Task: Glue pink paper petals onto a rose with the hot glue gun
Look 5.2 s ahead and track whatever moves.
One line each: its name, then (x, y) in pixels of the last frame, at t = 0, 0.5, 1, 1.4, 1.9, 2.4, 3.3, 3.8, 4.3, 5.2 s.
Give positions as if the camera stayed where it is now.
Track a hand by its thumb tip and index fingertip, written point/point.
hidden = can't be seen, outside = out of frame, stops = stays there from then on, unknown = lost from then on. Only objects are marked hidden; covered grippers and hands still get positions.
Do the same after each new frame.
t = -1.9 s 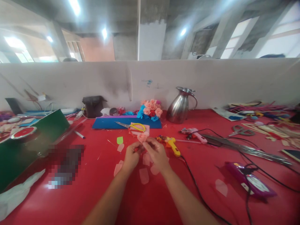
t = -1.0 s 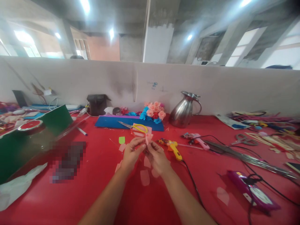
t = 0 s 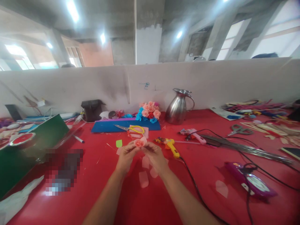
pink paper rose: (139, 143) (143, 147) (140, 147) (142, 147) (140, 146) (143, 150) (141, 138) (140, 139) (139, 139) (136, 139)
yellow hot glue gun: (170, 146) (170, 146) (170, 146) (170, 146) (170, 146) (170, 146) (170, 146) (169, 144) (167, 137) (153, 144)
pink paper petal: (144, 141) (145, 143) (146, 146) (145, 146) (145, 146) (150, 147) (157, 150) stops
left hand: (140, 147)/(142, 142) (141, 148)/(144, 145) (141, 148)/(143, 145) (140, 148)/(143, 147) (139, 147)/(141, 145) (139, 148)/(141, 146) (139, 145)/(139, 142) (137, 145)/(135, 143) (136, 146)/(135, 143) (133, 145)/(133, 143)
right hand: (141, 148)/(141, 148) (147, 143)/(146, 147) (150, 141)/(149, 143) (145, 146)/(146, 147) (151, 140)/(149, 143) (147, 144)/(145, 145) (157, 142)/(155, 141) (171, 149)/(171, 147) (161, 142)/(162, 139) (151, 149)/(151, 146)

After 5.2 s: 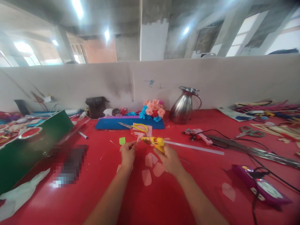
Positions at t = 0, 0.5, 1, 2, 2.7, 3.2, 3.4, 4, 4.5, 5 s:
pink paper rose: (140, 137) (140, 137) (140, 137) (140, 137) (141, 137) (141, 135) (142, 134) (138, 134) (143, 134) (149, 138)
yellow hot glue gun: (157, 143) (158, 143) (157, 143) (160, 141) (159, 142) (168, 139) (171, 140) (176, 146) stops
left hand: (137, 144)/(137, 142) (136, 145)/(138, 141) (135, 144)/(138, 141) (136, 144)/(138, 142) (135, 144)/(138, 141) (137, 142)/(137, 139) (140, 142)/(138, 139) (140, 143)/(138, 141) (143, 145)/(142, 144) (143, 145)/(143, 140)
right hand: (155, 148)/(155, 145) (155, 148)/(156, 145) (155, 148)/(155, 144) (157, 146)/(158, 144) (156, 148)/(156, 144) (164, 145)/(165, 141) (169, 145)/(171, 145) (143, 149)/(140, 147) (146, 144)/(143, 142) (145, 143)/(144, 146)

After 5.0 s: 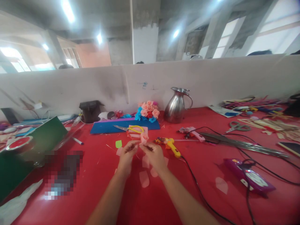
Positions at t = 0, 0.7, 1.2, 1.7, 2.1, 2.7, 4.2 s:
pink paper rose: (144, 139) (140, 141) (144, 141) (142, 142) (138, 144) (136, 142) (123, 139)
left hand: (139, 146)/(139, 142) (141, 148)/(141, 145) (138, 146)/(140, 143) (140, 146)/(142, 144) (141, 150)/(142, 144) (140, 148)/(141, 144) (131, 145)/(131, 147)

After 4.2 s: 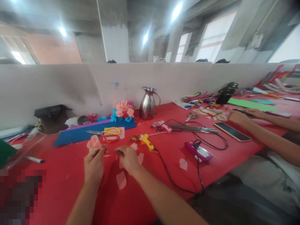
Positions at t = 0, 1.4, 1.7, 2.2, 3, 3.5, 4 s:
pink paper rose: (94, 144) (113, 147) (114, 141) (115, 147) (117, 139) (116, 141) (110, 142)
left hand: (104, 148)/(104, 150) (113, 149)/(116, 146) (115, 149)/(118, 145) (113, 149)/(116, 145) (112, 147)/(113, 143) stops

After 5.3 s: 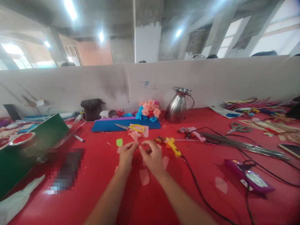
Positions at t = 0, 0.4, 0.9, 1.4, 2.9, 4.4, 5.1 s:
pink paper rose: (135, 136) (141, 138) (137, 137) (138, 139) (139, 143) (142, 139) (142, 142)
right hand: (141, 147)/(141, 145) (144, 144)/(143, 147) (145, 146)/(143, 146) (143, 146)/(143, 148) (140, 147)/(139, 145) (151, 138)/(147, 143) (148, 140)/(145, 143)

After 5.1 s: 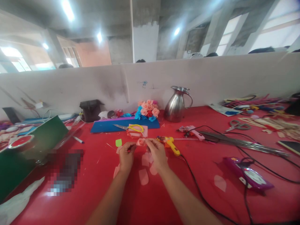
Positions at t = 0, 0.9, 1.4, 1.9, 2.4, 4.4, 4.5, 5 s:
pink paper rose: (141, 142) (132, 139) (133, 137) (141, 144) (135, 136) (136, 140) stops
left hand: (136, 145)/(137, 145) (134, 143)/(134, 144) (137, 144)/(135, 145) (140, 146)/(140, 147) (139, 145)/(137, 144) (138, 147)/(136, 147) (139, 148)/(137, 147) (141, 151)/(140, 149)
right hand: (146, 140)/(144, 143) (144, 141)/(143, 146) (139, 149)/(138, 146) (140, 148)/(138, 148) (139, 148)/(135, 149) (159, 170)/(158, 168) (159, 168)/(158, 167) (153, 154)/(153, 157)

